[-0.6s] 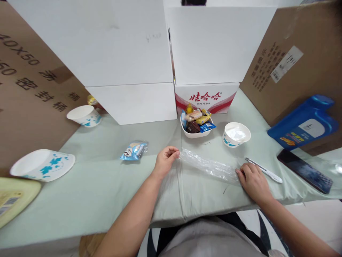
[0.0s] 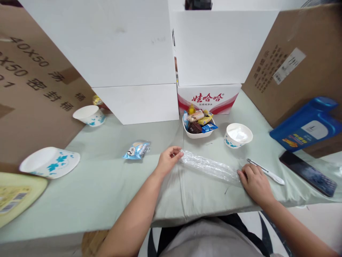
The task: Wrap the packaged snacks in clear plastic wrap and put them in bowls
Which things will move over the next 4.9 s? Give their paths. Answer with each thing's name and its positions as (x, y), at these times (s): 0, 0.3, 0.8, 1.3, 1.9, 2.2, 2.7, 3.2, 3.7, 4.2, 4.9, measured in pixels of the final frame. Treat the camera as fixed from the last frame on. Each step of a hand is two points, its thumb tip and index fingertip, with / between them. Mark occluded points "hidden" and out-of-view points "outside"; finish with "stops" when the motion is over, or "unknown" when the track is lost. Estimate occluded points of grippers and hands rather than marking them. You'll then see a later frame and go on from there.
clear plastic wrap sheet: (209, 167) (210, 166) (209, 165) (210, 165) (210, 168) (209, 166) (207, 171) (206, 168) (207, 166) (203, 165) (201, 159)
left hand: (182, 153)/(181, 150) (182, 154)/(185, 149) (182, 152)/(182, 148) (184, 155)/(188, 152) (203, 186)/(211, 177) (203, 187)/(209, 178) (200, 177)/(205, 173) (196, 175)/(202, 174) (197, 179)/(203, 176) (197, 174)/(205, 168) (193, 166)/(196, 166)
right hand: (238, 171)/(241, 173) (238, 171)/(241, 173) (238, 171)/(240, 174) (237, 171)/(241, 174) (226, 167)/(230, 169) (203, 147)/(204, 148) (202, 161)/(197, 157) (207, 185)/(200, 163) (209, 174)/(206, 176) (203, 155)/(205, 157) (202, 164)/(201, 163)

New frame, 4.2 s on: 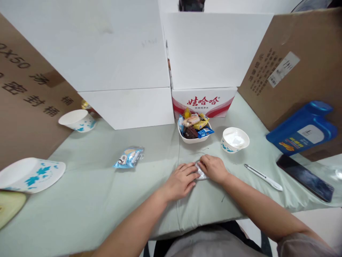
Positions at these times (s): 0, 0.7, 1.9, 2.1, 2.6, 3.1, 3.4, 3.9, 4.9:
clear plastic wrap sheet: (130, 158) (130, 158) (188, 179) (203, 185) (202, 185) (206, 185) (208, 179) (210, 187) (203, 176)
light blue snack packet: (129, 158) (129, 158) (186, 180) (201, 186) (199, 188) (204, 187) (204, 180) (204, 183) (206, 177)
metal tongs with white tips: (263, 177) (263, 177) (256, 173) (254, 174) (254, 179) (254, 189) stops
left hand: (194, 182)/(202, 176) (190, 173)/(193, 174) (182, 176)/(185, 169) (197, 176)/(200, 171) (195, 176)/(196, 175) (203, 186)/(203, 184) (189, 167)/(188, 169) (205, 188)/(201, 179) (173, 158)/(167, 158)
right hand: (200, 161)/(202, 162) (198, 171)/(198, 170) (252, 173)/(248, 167) (254, 173)/(249, 168) (221, 187)/(210, 182) (212, 187)/(209, 173) (226, 170)/(222, 167) (220, 179)/(218, 175) (237, 162)/(235, 165)

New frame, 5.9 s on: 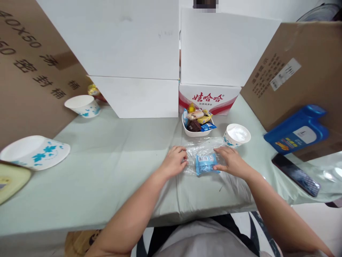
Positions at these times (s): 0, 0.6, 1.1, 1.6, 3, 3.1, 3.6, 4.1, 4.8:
clear plastic wrap sheet: (206, 158) (207, 178) (208, 178) (210, 177) (204, 173) (205, 176) (205, 180) (200, 172) (209, 173)
light blue snack packet: (206, 164) (207, 164) (208, 157) (207, 111) (210, 114) stops
left hand: (186, 162)/(186, 161) (189, 163)/(189, 164) (189, 176)/(188, 152) (188, 176)/(188, 153) (195, 182)/(190, 177) (190, 212)/(192, 192) (174, 220)/(176, 224) (175, 165)/(174, 162) (200, 186)/(203, 168)
right hand: (212, 166)/(213, 150) (230, 192)/(233, 195) (212, 163)/(206, 148) (207, 103)/(206, 108) (226, 195)/(217, 175) (236, 215)/(223, 187) (247, 198)/(241, 199) (223, 159)/(221, 155) (233, 157)/(233, 155)

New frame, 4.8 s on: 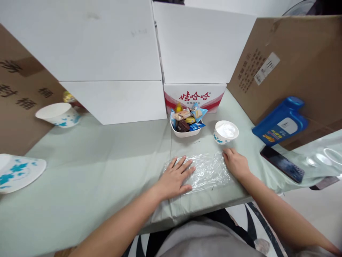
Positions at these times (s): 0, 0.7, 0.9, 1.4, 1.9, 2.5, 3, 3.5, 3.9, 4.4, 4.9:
clear plastic wrap sheet: (202, 173) (194, 171) (196, 171) (195, 166) (189, 166) (195, 176) (189, 168) (187, 172) (186, 168) (187, 164) (186, 161)
left hand: (192, 187)/(196, 168) (182, 192)/(181, 182) (173, 190)/(174, 194) (170, 166)/(170, 169) (161, 159)/(159, 160) (190, 196)/(198, 183) (189, 200)/(199, 184) (183, 177)/(187, 173) (182, 175)/(183, 174) (175, 177)/(181, 174) (181, 174)/(187, 167)
right hand: (225, 154)/(224, 152) (212, 190)/(209, 172) (225, 184)/(221, 181) (223, 159)/(220, 160) (217, 159)/(219, 155) (214, 181)/(212, 181) (191, 147)/(189, 144) (185, 168)/(179, 162) (190, 190)/(186, 182) (190, 157)/(188, 159) (188, 153)/(186, 152)

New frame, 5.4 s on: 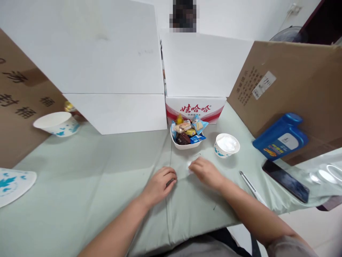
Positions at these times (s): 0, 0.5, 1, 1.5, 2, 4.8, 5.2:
small leaf-print paper bowl: (227, 146) (225, 145) (233, 118) (232, 105) stops
white bowl of assorted snacks: (187, 136) (187, 136) (187, 136) (192, 141) (233, 138) (237, 123) (237, 123)
translucent pink plastic bowl: hidden hidden hidden hidden hidden (87, 148) (111, 172)
bunch of yellow wrapped snacks: (69, 107) (69, 107) (69, 107) (69, 107) (69, 107) (52, 146) (107, 157)
left hand: (174, 180)/(177, 180) (174, 185)/(179, 182) (174, 183)/(178, 181) (174, 185)/(178, 181) (174, 185)/(179, 181) (93, 166)/(90, 155) (129, 188)/(131, 171)
right hand: (194, 168)/(188, 169) (220, 153)/(220, 146) (221, 125)/(220, 123) (205, 147)/(207, 148) (242, 149)/(240, 149) (148, 174)/(145, 175) (152, 154)/(151, 157)

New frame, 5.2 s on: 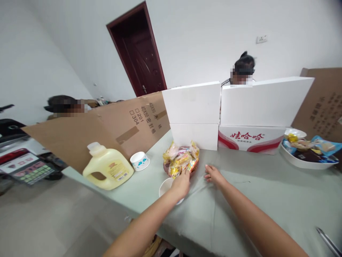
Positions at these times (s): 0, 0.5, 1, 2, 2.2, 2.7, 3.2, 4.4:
large leaf-print paper bowl: (168, 190) (168, 190) (168, 190) (168, 190) (168, 190) (168, 190) (168, 190) (179, 207)
translucent pink plastic bowl: (181, 168) (197, 181) (198, 182) (183, 153) (177, 151) (185, 144) (214, 150) (232, 163)
bunch of yellow wrapped snacks: (181, 158) (198, 169) (196, 169) (181, 161) (178, 162) (187, 159) (193, 159) (190, 160)
left hand: (188, 184)/(190, 173) (196, 213)/(208, 205) (198, 217)/(202, 204) (183, 168)/(177, 160) (182, 169)/(175, 163) (185, 173)/(184, 157) (193, 165)/(192, 149) (176, 179)/(175, 169)
right hand: (204, 166)/(203, 168) (211, 179)/(210, 177) (212, 176)/(208, 176) (183, 156)/(182, 142) (178, 157)/(175, 145) (189, 152)/(187, 142) (220, 154)/(224, 145) (191, 226)/(185, 216)

